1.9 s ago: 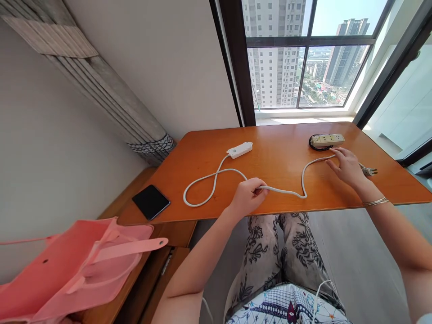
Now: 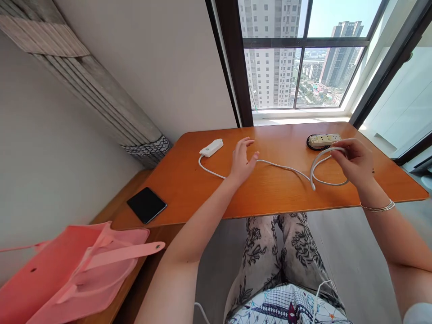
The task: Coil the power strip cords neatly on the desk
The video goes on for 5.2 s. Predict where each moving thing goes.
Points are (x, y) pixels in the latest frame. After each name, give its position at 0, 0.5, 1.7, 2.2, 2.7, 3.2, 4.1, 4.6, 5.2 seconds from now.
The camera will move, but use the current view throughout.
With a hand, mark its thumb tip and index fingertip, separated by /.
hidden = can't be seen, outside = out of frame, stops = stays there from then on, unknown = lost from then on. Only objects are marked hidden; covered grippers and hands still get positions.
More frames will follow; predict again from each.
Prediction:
left hand: (257, 152)/(254, 144) (261, 148)/(255, 162) (268, 158)/(267, 163) (283, 176)/(291, 178) (275, 175)/(274, 179) (276, 172)/(285, 154) (273, 141)/(272, 148) (258, 129)/(260, 132) (264, 145)/(266, 146)
right hand: (329, 151)/(333, 147) (308, 161)/(309, 169) (323, 141)/(325, 150) (312, 160)/(310, 177) (298, 174)/(299, 169) (296, 187)/(291, 181) (274, 186)/(269, 176) (272, 193)/(270, 187) (292, 176)/(282, 174)

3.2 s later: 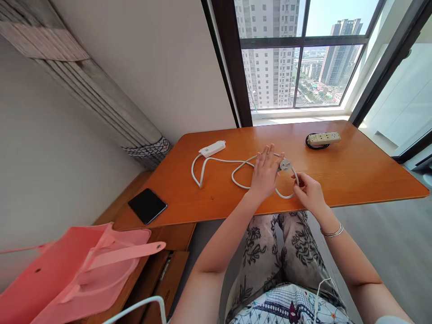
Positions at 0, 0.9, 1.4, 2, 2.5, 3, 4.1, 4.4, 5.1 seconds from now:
left hand: (274, 171)/(284, 154) (270, 140)/(270, 148) (255, 128)/(257, 132) (261, 145)/(264, 145) (273, 159)/(275, 165) (280, 170)/(280, 177) (279, 167)/(284, 170) (275, 172)/(275, 167) (268, 155)/(260, 149)
right hand: (295, 186)/(290, 180) (273, 186)/(268, 176) (270, 192)/(268, 187) (290, 175)/(281, 173) (287, 176)/(280, 172) (279, 177)/(281, 142) (278, 169)/(276, 161) (285, 161)/(281, 143) (281, 160)/(284, 153)

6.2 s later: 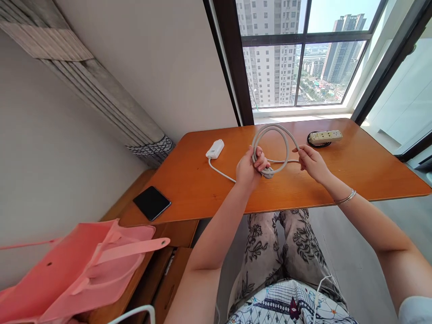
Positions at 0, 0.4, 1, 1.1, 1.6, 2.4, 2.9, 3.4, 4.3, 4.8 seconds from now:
left hand: (251, 140)/(257, 156) (257, 140)/(261, 154) (269, 154)/(268, 162) (274, 159)/(274, 164) (298, 178)/(298, 182) (293, 186)/(294, 188) (280, 186)/(286, 185) (275, 181)/(282, 174) (276, 173)/(277, 172) (277, 167)/(279, 167)
right hand: (295, 149)/(292, 153) (285, 164)/(279, 161) (284, 159)/(282, 154) (283, 157)/(283, 153) (285, 158)/(280, 157) (284, 155)/(283, 169) (291, 168)/(294, 144) (304, 151)/(297, 170) (291, 154)/(297, 165) (293, 150)/(292, 161)

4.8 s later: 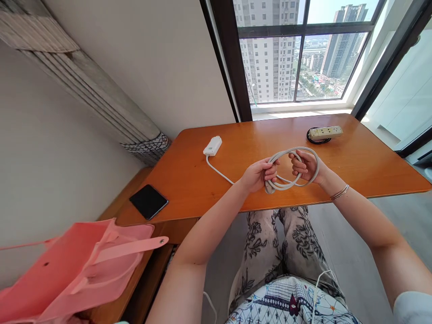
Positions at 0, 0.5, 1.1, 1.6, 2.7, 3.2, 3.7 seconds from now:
left hand: (275, 165)/(278, 165) (277, 160)/(279, 167) (271, 154)/(272, 162) (270, 150)/(272, 162) (264, 164)/(270, 173) (257, 173)/(264, 184) (259, 175)/(265, 183)
right hand: (292, 146)/(291, 158) (298, 145)/(290, 160) (295, 145)/(287, 154) (302, 138)/(290, 150) (284, 163)/(285, 160) (275, 174)/(275, 172) (280, 174)/(282, 172)

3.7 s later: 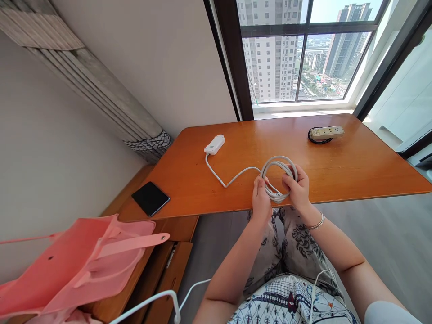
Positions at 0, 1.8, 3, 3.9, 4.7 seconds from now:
right hand: (281, 173)/(283, 171) (294, 175)/(284, 171) (284, 175)/(282, 173) (291, 179)/(281, 177) (302, 167)/(300, 160)

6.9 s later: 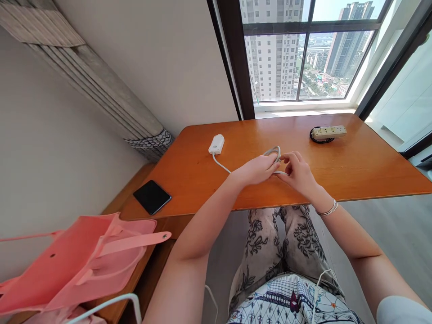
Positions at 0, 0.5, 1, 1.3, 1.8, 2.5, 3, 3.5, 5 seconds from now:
white power strip with cord: (217, 144) (218, 146) (220, 146) (220, 146) (222, 148) (224, 151) stops
left hand: (283, 166)/(276, 165) (274, 170)/(272, 172) (274, 163)/(271, 170) (276, 162)/(274, 169) (277, 166)/(273, 167) (277, 168)/(275, 171) (268, 160)/(266, 167) (271, 163)/(272, 169) (278, 170)/(277, 169)
right hand: (272, 172)/(276, 161) (285, 171)/(281, 170) (293, 155)/(289, 172) (292, 152)/(288, 168) (296, 144)/(288, 163) (291, 150)/(290, 163) (292, 153)/(288, 159) (291, 157)/(286, 158) (288, 161)/(284, 170)

